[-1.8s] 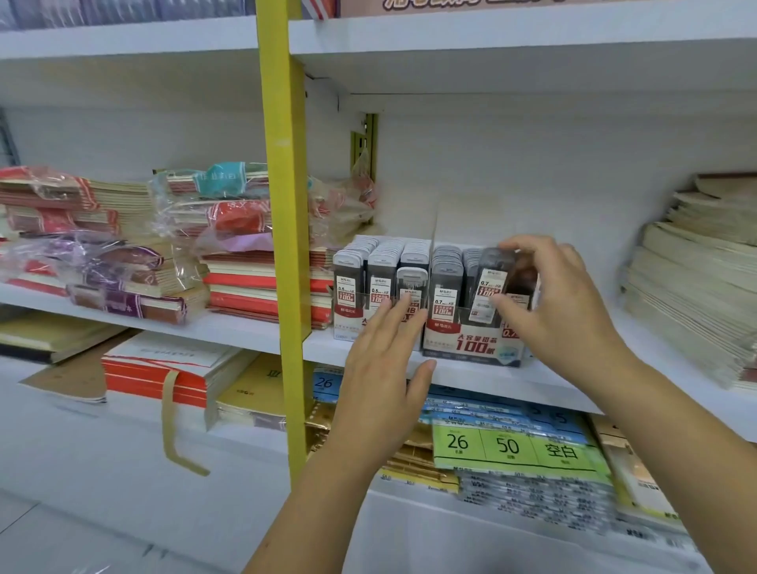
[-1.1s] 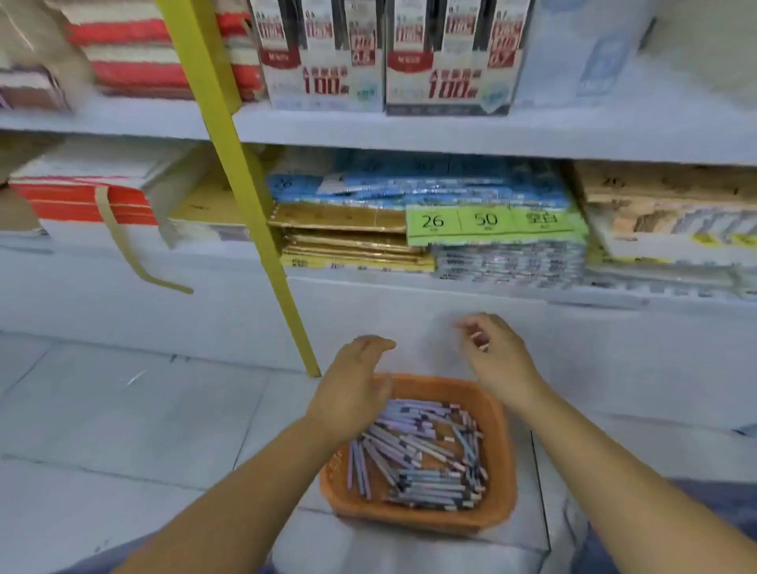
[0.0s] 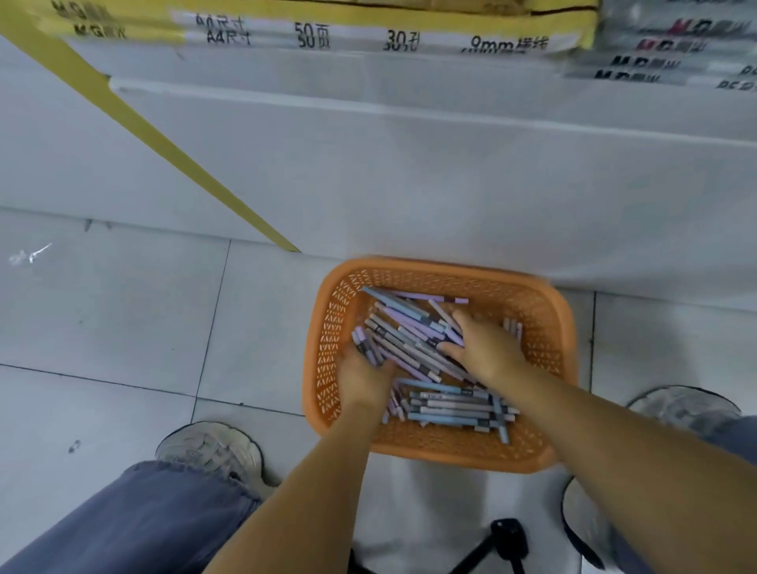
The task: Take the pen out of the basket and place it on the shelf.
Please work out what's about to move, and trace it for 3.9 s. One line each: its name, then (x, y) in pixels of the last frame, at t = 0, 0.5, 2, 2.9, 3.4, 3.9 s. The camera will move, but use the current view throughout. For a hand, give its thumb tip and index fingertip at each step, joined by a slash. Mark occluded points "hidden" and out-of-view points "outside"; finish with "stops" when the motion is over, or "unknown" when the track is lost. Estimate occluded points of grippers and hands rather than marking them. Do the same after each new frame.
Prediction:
left hand: (389, 359)/(365, 340) (379, 336)/(361, 317) unknown
right hand: (438, 340)/(445, 303) (460, 338)/(461, 334) unknown

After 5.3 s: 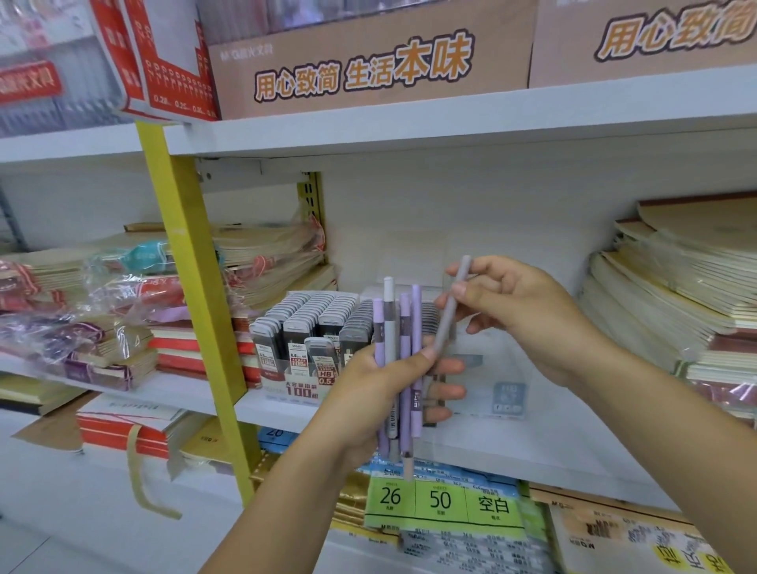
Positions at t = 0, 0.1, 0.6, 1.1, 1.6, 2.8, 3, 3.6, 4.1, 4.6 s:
bunch of purple and grey pens: (399, 372) (387, 375) (369, 339) (359, 342) (352, 350) (396, 366) (387, 380) (371, 337) (358, 357) (361, 362)
grey pen: (448, 314) (454, 319) (456, 329) (483, 289) (455, 301) hidden hidden hidden hidden hidden
purple pen: hidden hidden hidden hidden hidden (422, 341) (453, 312) (442, 323) (465, 293) (466, 304)
left hand: (434, 353)/(444, 345) (422, 357)/(432, 349) (401, 332)/(401, 326) (388, 322)/(392, 318) (383, 332)/(387, 327) (436, 348)/(447, 347) (428, 357)/(440, 362) (409, 321)/(409, 321) (384, 322)/(391, 337) (389, 334)/(391, 342)
right hand: (452, 288)/(445, 273) (465, 290)/(466, 274) (436, 336)/(423, 316) (475, 272)/(467, 214) (455, 291)/(448, 270) (417, 305)/(408, 288) (463, 277)/(458, 262) (430, 324)/(408, 309) (469, 275)/(470, 259) (467, 289)/(469, 273)

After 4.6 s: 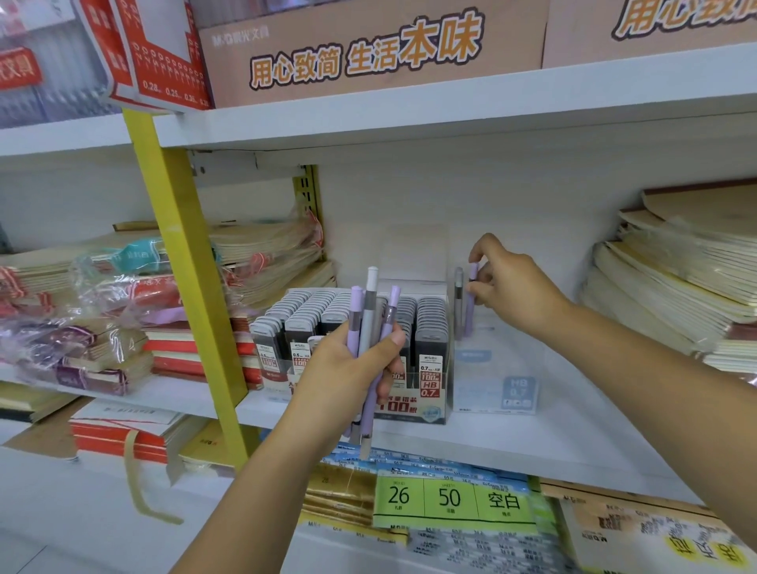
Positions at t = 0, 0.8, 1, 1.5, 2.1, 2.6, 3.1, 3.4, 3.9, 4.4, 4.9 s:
bunch of purple and grey pens: (368, 361) (392, 380) (388, 380) (374, 392) (376, 389) (404, 396) (381, 401) (373, 403) (370, 399) (412, 400) (376, 408)
purple pen: hidden (460, 305) (471, 284) (474, 301) (468, 303) hidden hidden hidden hidden hidden hidden
pale grey-white pen: hidden hidden hidden hidden hidden (443, 330) (503, 277) (483, 293) (480, 302) hidden hidden
mauve-grey pen: hidden hidden hidden hidden hidden hidden hidden hidden hidden (423, 389) (465, 332)
light blue pen: hidden hidden hidden hidden hidden hidden hidden hidden hidden (399, 383) (369, 383)
left hand: (396, 331)/(398, 339) (438, 351)/(441, 349) (428, 354)/(431, 357) (414, 361)/(418, 367) (415, 362)/(423, 366) (455, 369)/(450, 379) (415, 358)/(425, 361) (407, 355)/(416, 361) (404, 356)/(407, 366) (455, 362)/(464, 369) (426, 367)/(429, 367)
right hand: (473, 283)/(474, 266) (477, 268)/(470, 253) (508, 241)/(506, 226) (477, 279)/(471, 274) (471, 289)/(470, 272) (460, 284)/(456, 280) (506, 254)/(509, 242) (484, 274)/(490, 265) (478, 284)/(486, 269) (437, 332)/(419, 323) (503, 298)/(492, 289)

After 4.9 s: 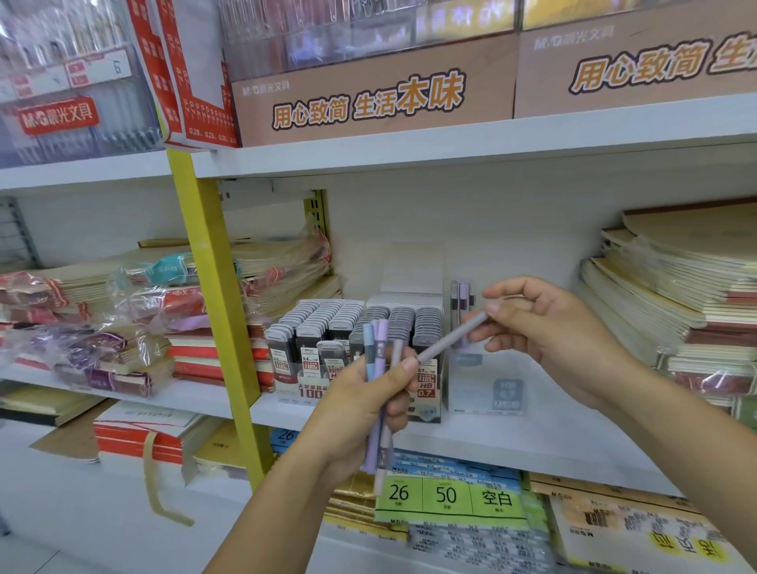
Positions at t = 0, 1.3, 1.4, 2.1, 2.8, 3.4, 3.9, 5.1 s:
bunch of purple and grey pens: (376, 400) (359, 393) (361, 395) (398, 396) (359, 397) (379, 397) (382, 392) (400, 374)
mauve-grey pen: (455, 336) (459, 309) (459, 311) hidden hidden hidden hidden hidden
purple pen: hidden hidden hidden (427, 354) (447, 345) (475, 299) (460, 319) (460, 311)
pale pink pen: hidden hidden hidden hidden (366, 407) (384, 406) (392, 401) (507, 318)
light blue pen: (370, 379) (355, 372) (358, 374) (400, 376) (352, 374) (372, 375) (370, 381) (399, 377)
left hand: (419, 365)/(423, 366) (386, 350)/(385, 369) (389, 352)/(388, 371) (442, 374)/(439, 381) (391, 355)/(399, 355) (391, 354)/(412, 350) (392, 358)/(404, 353) (421, 361)/(431, 362)
right hand: (488, 306)/(479, 299) (454, 296)/(451, 274) (453, 299)/(453, 275) (437, 324)/(433, 322) (483, 345)/(483, 335) (486, 272)/(470, 256) (461, 303)/(466, 292) (526, 300)/(529, 285)

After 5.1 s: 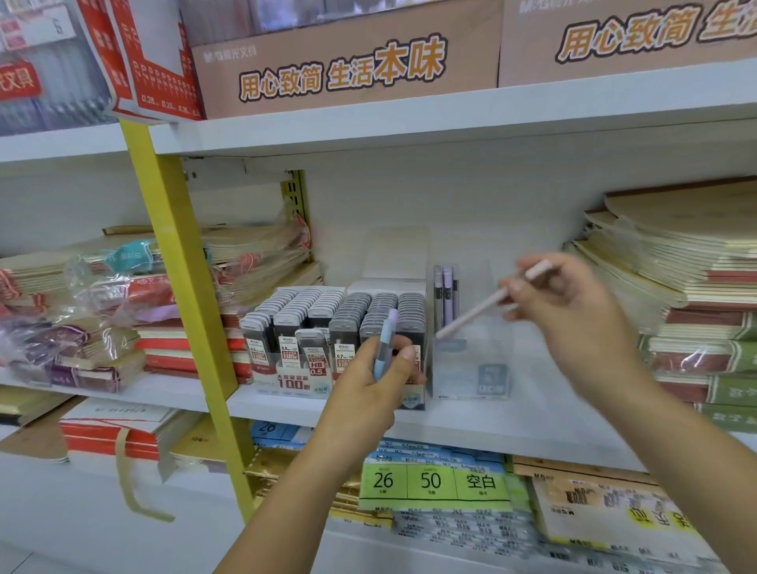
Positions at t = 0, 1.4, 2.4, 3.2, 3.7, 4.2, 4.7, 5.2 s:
bunch of purple and grey pens: (382, 361) (397, 369) hidden hidden hidden hidden hidden hidden
pale pink pen: (492, 301) (464, 292) stops
purple pen: hidden (414, 334) (454, 302) stops
light blue pen: (381, 365) (394, 366) (367, 376) (418, 357) (488, 280) (478, 294) stops
left hand: (404, 347)/(414, 349) (417, 340)/(441, 345) (382, 362)/(402, 369) (432, 359)/(453, 376) (433, 351)/(435, 316) (429, 359)/(434, 337) (429, 359)/(433, 338) (380, 440)/(384, 413)
right hand: (511, 282)/(513, 267) (419, 310)/(406, 306) (454, 280)/(457, 265) (415, 339)/(402, 329) (485, 259)/(484, 257) (473, 273)/(472, 271) (480, 278)/(487, 266) (486, 367)/(474, 350)

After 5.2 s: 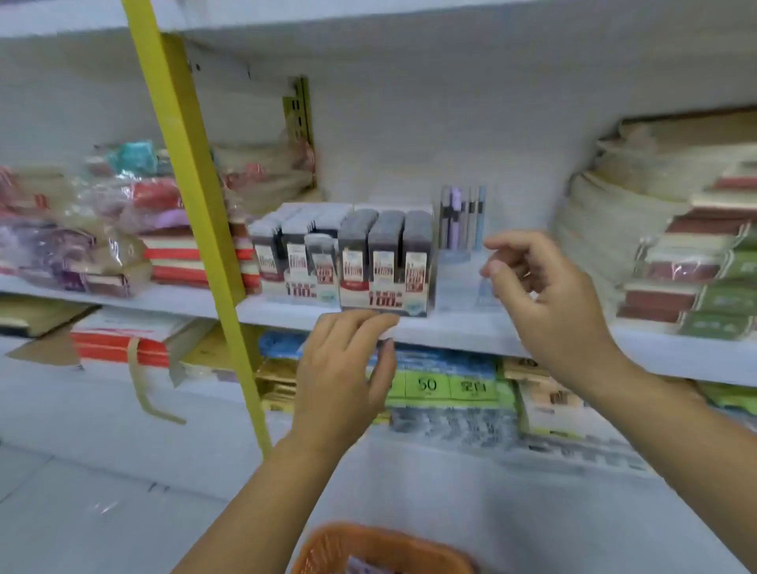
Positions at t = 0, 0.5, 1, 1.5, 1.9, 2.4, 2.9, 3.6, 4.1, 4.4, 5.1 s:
bunch of blue, purple and grey pens: hidden outside outside outside outside (391, 554) (409, 495) (410, 430) (412, 358) (397, 277) (391, 264)
light grey pen: hidden hidden hidden hidden hidden hidden hidden (458, 406) (518, 279) (513, 186) (470, 213)
left hand: (386, 336)/(390, 315) outside outside outside outside (385, 529)/(356, 532) (436, 506)/(429, 516) (426, 439)/(417, 441) (431, 369)/(431, 382) (408, 278)/(418, 290) (400, 264)/(410, 271)
right hand: (493, 262)/(482, 245) outside outside outside outside outside/(426, 569) (450, 506)/(457, 503) (479, 386)/(480, 346) (554, 245)/(570, 234) (528, 157)/(540, 131) (471, 184)/(477, 166)

